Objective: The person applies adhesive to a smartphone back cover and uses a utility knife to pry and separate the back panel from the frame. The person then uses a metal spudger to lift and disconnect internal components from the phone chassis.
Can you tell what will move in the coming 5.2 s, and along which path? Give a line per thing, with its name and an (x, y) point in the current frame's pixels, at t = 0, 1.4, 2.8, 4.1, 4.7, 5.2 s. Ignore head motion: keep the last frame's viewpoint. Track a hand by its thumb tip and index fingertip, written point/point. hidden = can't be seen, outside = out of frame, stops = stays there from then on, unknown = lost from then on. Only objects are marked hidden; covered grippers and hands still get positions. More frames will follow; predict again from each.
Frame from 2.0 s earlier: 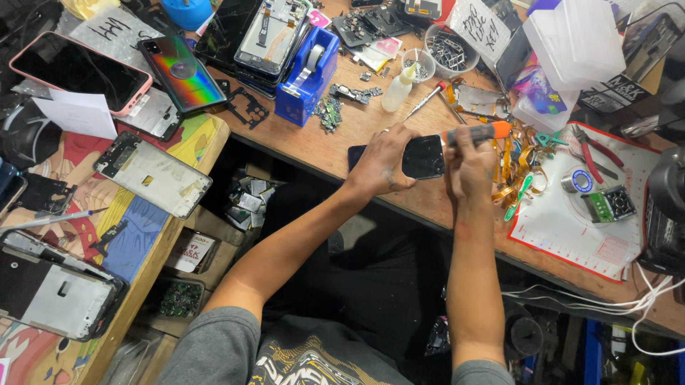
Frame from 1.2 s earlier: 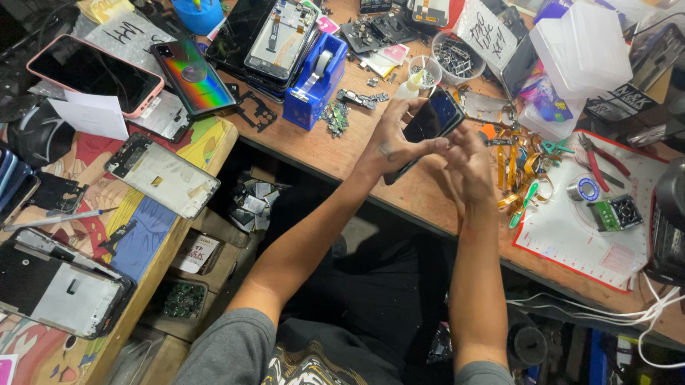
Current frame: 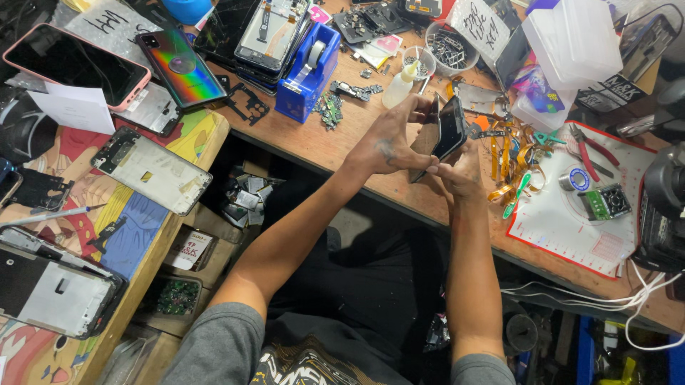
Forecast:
black and silver phone chassis: (443, 137) (402, 140) (415, 154) (456, 172) (464, 178) (461, 172)
phone screen panel with flex cable: (436, 135) (385, 125) (393, 150) (440, 168) (443, 173) (429, 166)
left hand: (437, 168)/(431, 106) (405, 149)/(400, 108) (410, 180)/(402, 127) (443, 192)/(455, 140) (449, 197)/(461, 145) (431, 183)/(450, 136)
right hand: (429, 168)/(432, 131) (410, 156)/(418, 130) (436, 170)/(449, 155) (433, 199)/(448, 146) (439, 200)/(458, 151) (436, 198)/(456, 151)

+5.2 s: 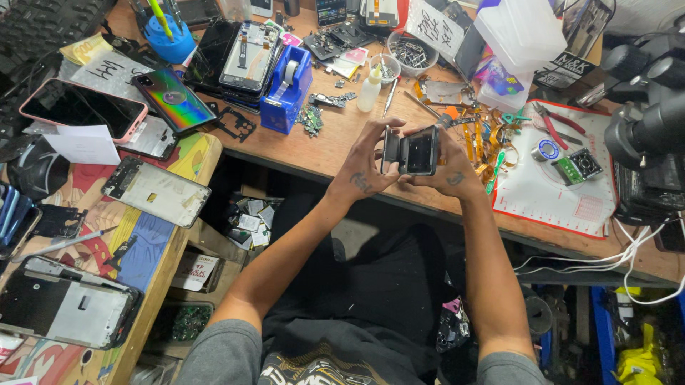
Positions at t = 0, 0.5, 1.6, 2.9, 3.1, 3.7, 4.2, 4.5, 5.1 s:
black and silver phone chassis: (418, 152) (438, 157) (457, 157) (405, 155) stops
phone screen panel with flex cable: (389, 151) (368, 141) (360, 134) (328, 167) (337, 172) (459, 221) outside outside hidden
left hand: (395, 167)/(401, 121) (375, 152)/(374, 150) (388, 156)/(392, 162) (345, 192)/(348, 183) (351, 199)/(355, 188) (358, 174)/(355, 175) (376, 169)/(371, 168) (383, 163)/(379, 161) (380, 154)/(379, 153)
right hand: (403, 180)/(413, 136) (411, 185)/(433, 138) (440, 177)/(451, 135) (415, 154)/(433, 142) (399, 173)/(406, 158) (466, 234)/(469, 224) outside outside outside

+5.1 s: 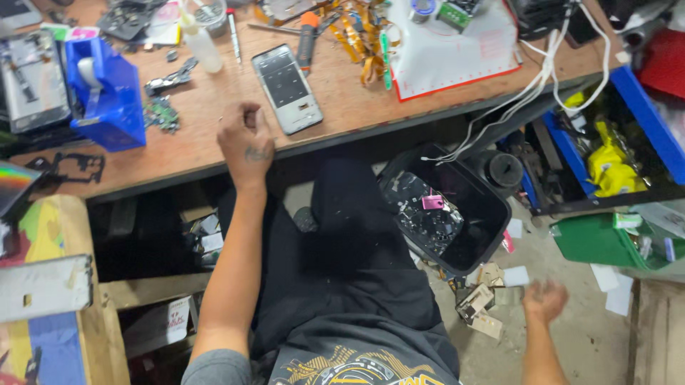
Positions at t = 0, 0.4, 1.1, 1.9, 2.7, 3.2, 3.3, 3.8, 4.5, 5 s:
black and silver phone chassis: (287, 89) (287, 89) (287, 89) (261, 81) (269, 97) (284, 96) (286, 98) (283, 97) stops
thin metal spudger: (273, 28) (273, 28) (273, 28) (273, 28) (284, 5) (302, 55) (317, 50) (304, 53) (305, 69) (299, 76)
left hand: (258, 111)/(256, 110) (251, 110)/(251, 108) (247, 110)/(249, 103) (255, 99)/(242, 103) (248, 72)/(234, 72) (251, 65)/(247, 70) (250, 67)/(247, 71) (253, 65)/(243, 67) (256, 67)/(244, 76) (251, 69)/(243, 73)
right hand: (533, 268)/(539, 272) (370, 231)/(378, 218) (342, 183)/(349, 182) (288, 95)/(300, 94) (272, 3)/outside (294, 55)/(289, 50) (302, 56)/(298, 49) (288, 55)/(281, 42) (286, 69)/(282, 55) (283, 79)/(277, 58)

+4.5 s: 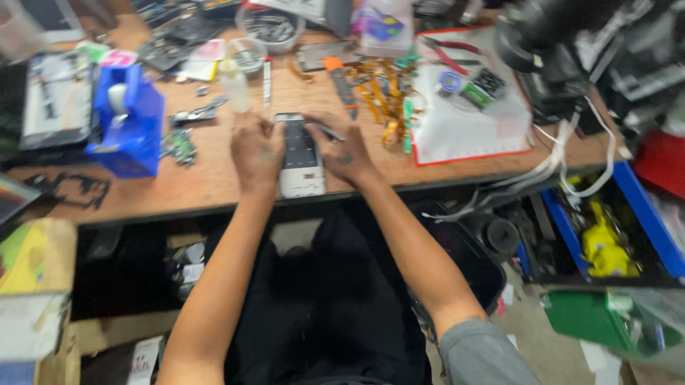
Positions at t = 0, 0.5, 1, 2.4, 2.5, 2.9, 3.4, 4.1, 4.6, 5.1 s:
thin metal spudger: (326, 130) (322, 137) (314, 131) (345, 186) (345, 195) (341, 205) (335, 203) (331, 191) (340, 200) (342, 199)
left hand: (281, 123)/(268, 129) (276, 123)/(267, 126) (271, 120)/(262, 118) (307, 168)/(296, 155) (304, 169)/(298, 148) (312, 169)/(302, 140) (312, 171)/(305, 142) (310, 169)/(303, 140) (309, 169)/(297, 139) (309, 168)/(296, 138)
right hand: (309, 129)/(306, 116) (305, 137)/(302, 118) (304, 130)/(298, 114) (344, 177)/(338, 163) (344, 183)/(337, 172) (341, 195)/(336, 185) (333, 190)/(330, 180) (329, 180)/(325, 171) (339, 186)/(334, 179) (341, 185)/(337, 177)

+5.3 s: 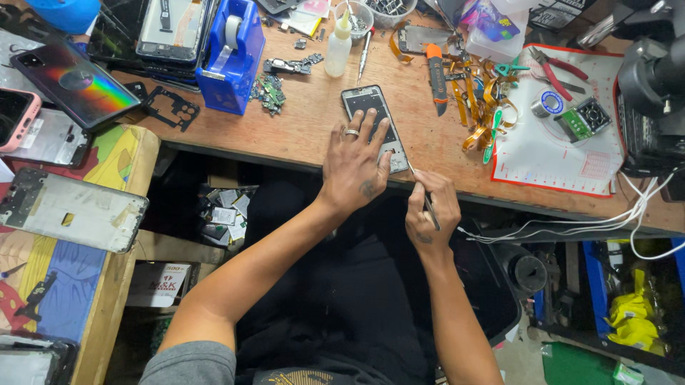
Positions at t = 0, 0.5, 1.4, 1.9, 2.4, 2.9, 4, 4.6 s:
thin metal spudger: (425, 199) (421, 194) (425, 191) (415, 168) (416, 164) (424, 127) (419, 189) (420, 192)
right hand: (420, 182)/(418, 173) (414, 176)/(412, 170) (419, 175)/(417, 169) (409, 151)/(407, 145) (409, 149)/(406, 142) (406, 118)/(404, 112) (412, 174)/(411, 165) (415, 175)/(413, 168)

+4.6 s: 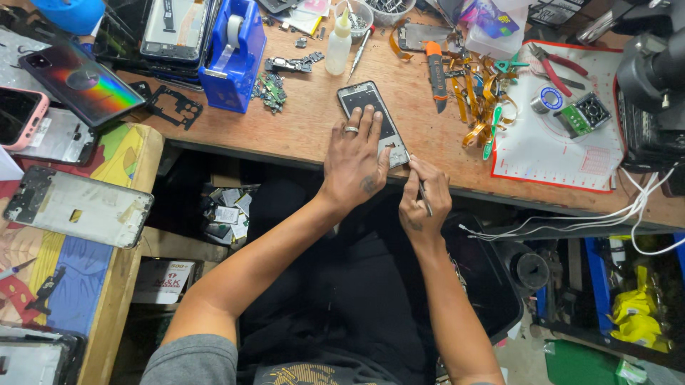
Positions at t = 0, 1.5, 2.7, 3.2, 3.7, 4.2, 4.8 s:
thin metal spudger: (420, 186) (435, 188) (435, 179) (434, 173) (425, 164) (420, 158) (422, 141)
left hand: (388, 150)/(376, 113) (396, 154)/(376, 110) (396, 158)/(379, 113) (398, 157)/(380, 113) (399, 156)/(381, 113) (395, 161)/(374, 112) (365, 208)/(365, 209)
right hand: (415, 170)/(413, 162) (430, 171)/(429, 163) (425, 164)/(423, 157) (421, 159)/(419, 150) (415, 151)/(411, 141) (407, 145)/(405, 136) (411, 129)/(410, 115)

